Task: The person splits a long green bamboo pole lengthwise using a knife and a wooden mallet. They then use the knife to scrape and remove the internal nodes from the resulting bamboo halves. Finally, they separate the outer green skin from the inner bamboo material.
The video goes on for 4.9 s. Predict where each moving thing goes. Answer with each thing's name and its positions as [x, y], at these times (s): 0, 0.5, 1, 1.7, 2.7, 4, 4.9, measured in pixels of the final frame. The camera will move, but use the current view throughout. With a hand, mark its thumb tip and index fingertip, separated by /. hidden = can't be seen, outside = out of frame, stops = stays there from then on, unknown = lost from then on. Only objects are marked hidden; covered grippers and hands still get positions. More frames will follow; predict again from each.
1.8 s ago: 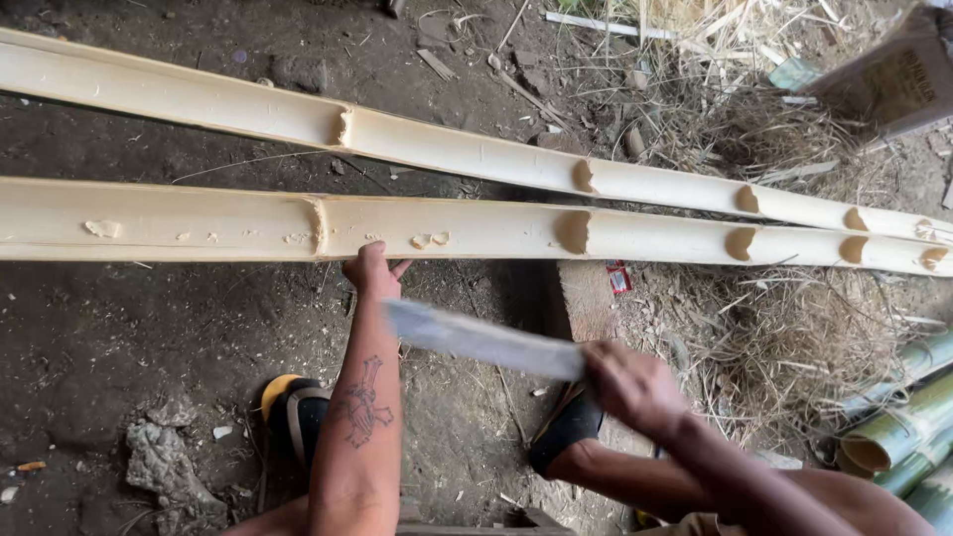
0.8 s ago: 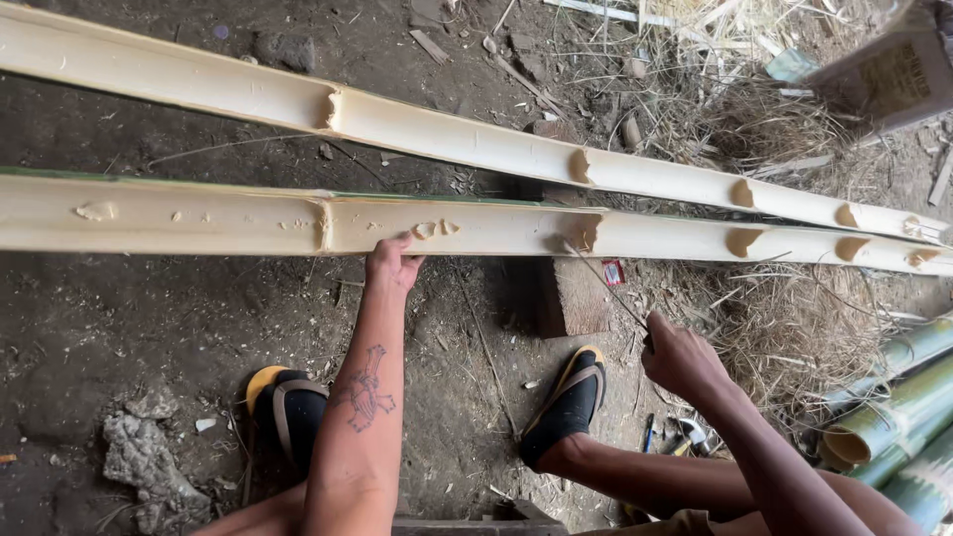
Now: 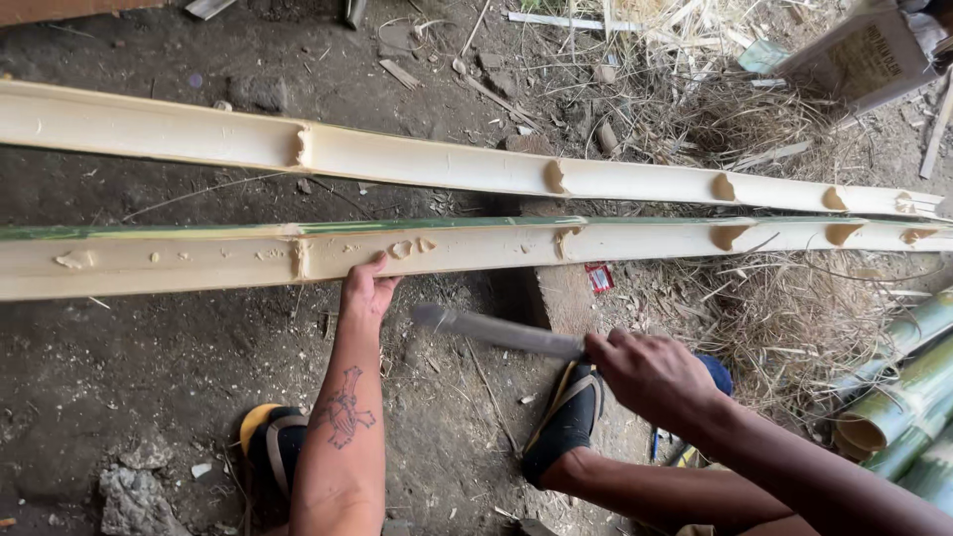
machete with blue handle: [554, 344] [545, 340] [576, 324] [554, 318] [604, 296] [578, 320] [536, 332]
bamboo half with cracked end: [454, 247] [462, 240] [462, 239] [455, 219] [448, 218] [462, 241] [460, 234]
left hand: [381, 252]/[380, 241] [375, 246]/[376, 231] [375, 247]/[375, 238] [378, 246]/[356, 237] [431, 242]/[423, 236] [385, 259]/[364, 243] [382, 256]/[367, 237]
right hand: [606, 354]/[599, 332] [602, 333]/[598, 326] [631, 318]/[609, 296] [602, 345]/[601, 330] [593, 348]/[611, 323] [613, 360]/[611, 346] [594, 355]/[600, 347]

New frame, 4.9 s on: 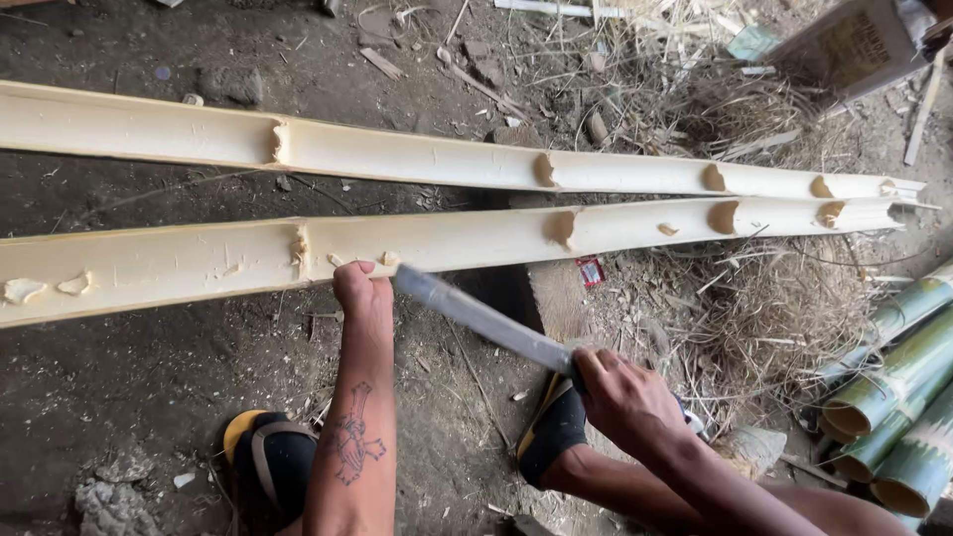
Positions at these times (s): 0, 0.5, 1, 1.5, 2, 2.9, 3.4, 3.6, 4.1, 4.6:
machete with blue handle: [529, 344] [645, 300] [543, 342] [578, 326] [641, 289] [556, 309] [583, 318] [614, 308] [604, 308] [617, 303]
bamboo half with cracked end: [447, 240] [446, 237] [450, 238] [453, 243] [450, 234] [447, 234] [449, 244] [447, 229] [424, 243] [430, 251]
left hand: [366, 265]/[350, 244] [364, 263]/[343, 241] [364, 260]/[343, 232] [353, 256]/[338, 238] [333, 248]/[329, 236] [352, 257]/[331, 230] [353, 259]/[328, 224] [352, 258]/[326, 233] [315, 248]/[308, 261] [276, 288]/[267, 289]
right hand: [588, 368]/[593, 359] [650, 350]/[656, 342] [614, 358]/[619, 348] [629, 331]/[635, 326] [663, 326]/[666, 319] [588, 356]/[596, 353] [624, 359]/[631, 352] [639, 340]/[642, 334] [620, 360]/[639, 350] [620, 356]/[645, 340]

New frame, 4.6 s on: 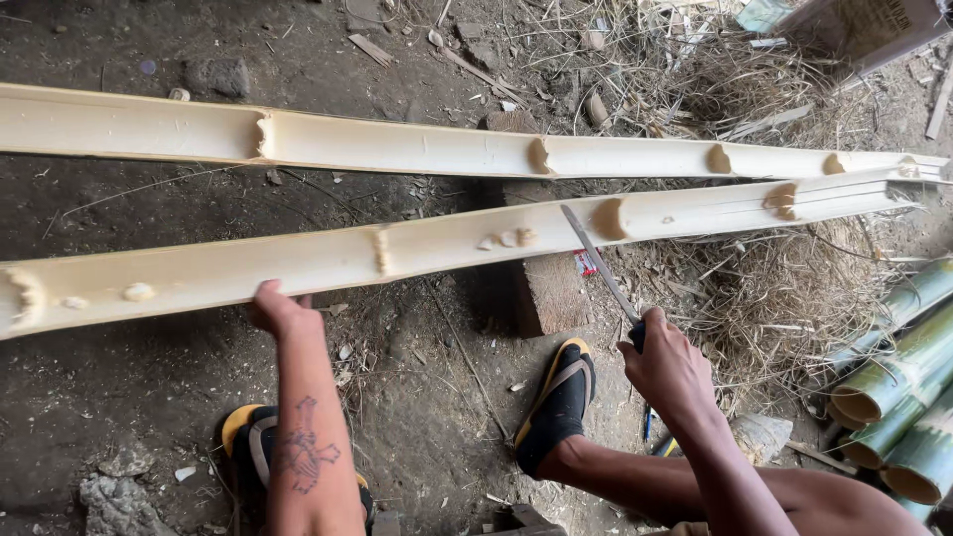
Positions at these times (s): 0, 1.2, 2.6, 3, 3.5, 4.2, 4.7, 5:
machete with blue handle: [616, 293] [655, 308] [624, 296] [700, 214] [582, 319] [706, 217] [662, 312] [646, 266]
bamboo half with cracked end: [432, 244] [412, 255] [406, 246] [409, 238] [413, 246] [408, 249] [410, 228] [409, 222]
left hand: [279, 282]/[272, 284] [321, 270]/[323, 276] [401, 253]/[393, 245] [399, 254]/[393, 246] [395, 250]/[393, 244] [397, 249]/[393, 241] [392, 247]/[384, 246] [394, 250]/[379, 249]
right hand: [620, 347]/[646, 330] [687, 329]/[691, 306] [665, 318]/[670, 309] [728, 227]/[736, 212] [641, 313]/[648, 298] [742, 222]/[745, 206] [660, 334]/[668, 332] [667, 292]/[671, 278]

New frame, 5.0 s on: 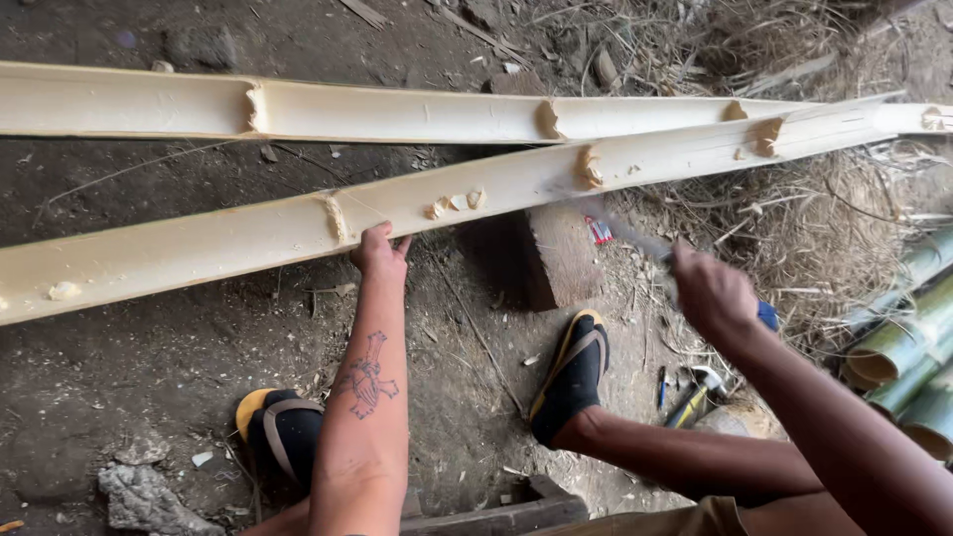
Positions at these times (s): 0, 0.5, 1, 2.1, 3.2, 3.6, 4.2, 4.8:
machete with blue handle: [655, 250] [645, 278] [719, 294] [700, 329] stops
bamboo half with cracked end: [410, 203] [404, 212] [414, 212] [292, 261] [212, 309] [341, 286] [336, 318] [319, 321]
wooden block: [554, 216] [554, 216] [554, 216] [554, 216] [554, 216] [575, 229] [637, 217] [595, 214]
left hand: [394, 232]/[379, 231] [387, 232]/[378, 230] [397, 238]/[380, 236] [377, 278]/[384, 205] [295, 281]/[308, 253] [487, 241]/[455, 203] [439, 298]/[409, 292] [415, 295]/[386, 292]
right hand: [676, 278]/[682, 264] [643, 313]/[660, 309] [718, 331]/[740, 325] [542, 293]/[533, 192] [402, 284]/[407, 249] [538, 324]/[606, 282] [618, 312]/[675, 250] [580, 305]/[628, 278]

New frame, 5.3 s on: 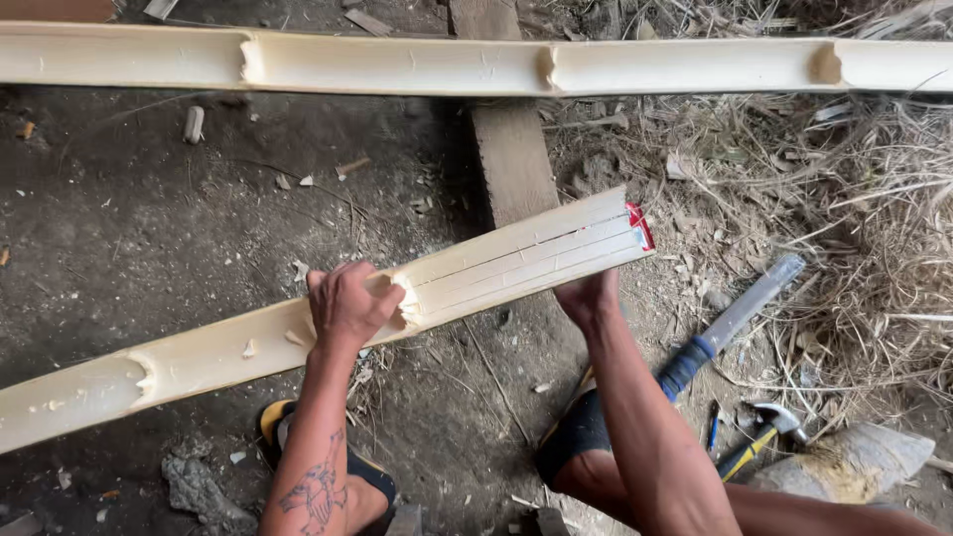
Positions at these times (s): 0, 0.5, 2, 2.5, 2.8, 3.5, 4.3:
bamboo half with cracked end: [305, 328] [313, 346] [324, 388] [260, 431] stops
green bamboo strip: hidden hidden [363, 345] [340, 336] [328, 298] [227, 324] [247, 312]
left hand: [398, 298]/[376, 299] [392, 318]/[393, 297] [440, 327]/[444, 326] [421, 308]/[430, 301] [314, 337]/[279, 293] [158, 349]/[140, 385] [220, 331]/[214, 337]
right hand: [605, 242]/[571, 231] [703, 221]/[704, 214] [559, 286]/[531, 282] [548, 270]/[528, 266] [530, 233]/[512, 237] [600, 291]/[624, 262] [524, 259]/[528, 249]

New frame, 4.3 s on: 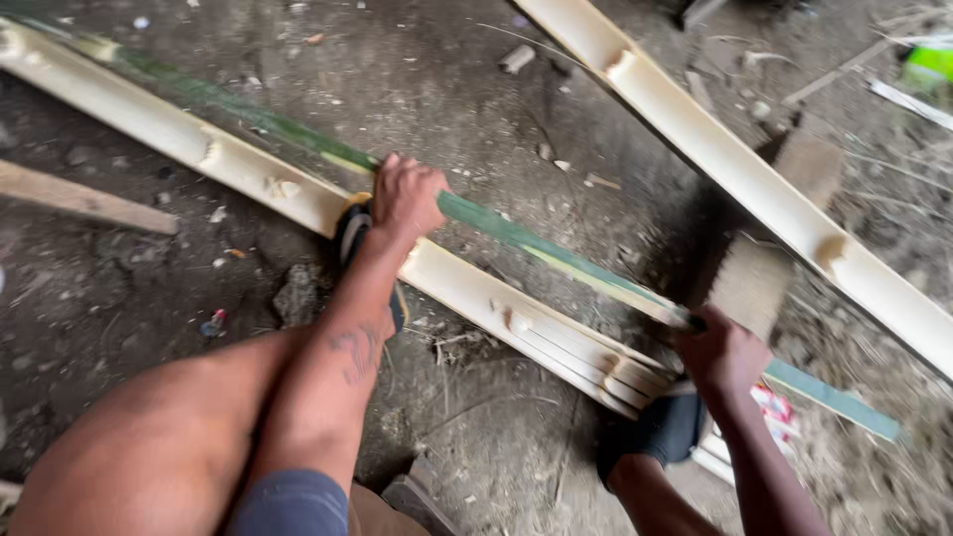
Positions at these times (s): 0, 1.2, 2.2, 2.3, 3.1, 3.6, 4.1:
green bamboo strip: [454, 207] [515, 183] stops
green bamboo strip: hidden hidden [559, 291] [562, 271] [513, 204] [474, 222] [446, 224]
left hand: [447, 201]/[440, 202] [552, 325]/[552, 302] [544, 298]/[535, 293] [528, 279]/[515, 271] [453, 156]/[443, 171] [314, 147]/[266, 110] [298, 147]/[304, 150]
right hand: [686, 325]/[694, 321] [700, 321]/[708, 307] [772, 333]/[756, 327] [813, 320]/[801, 306] [720, 332]/[727, 335] [777, 324]/[780, 339] [630, 343]/[649, 281]

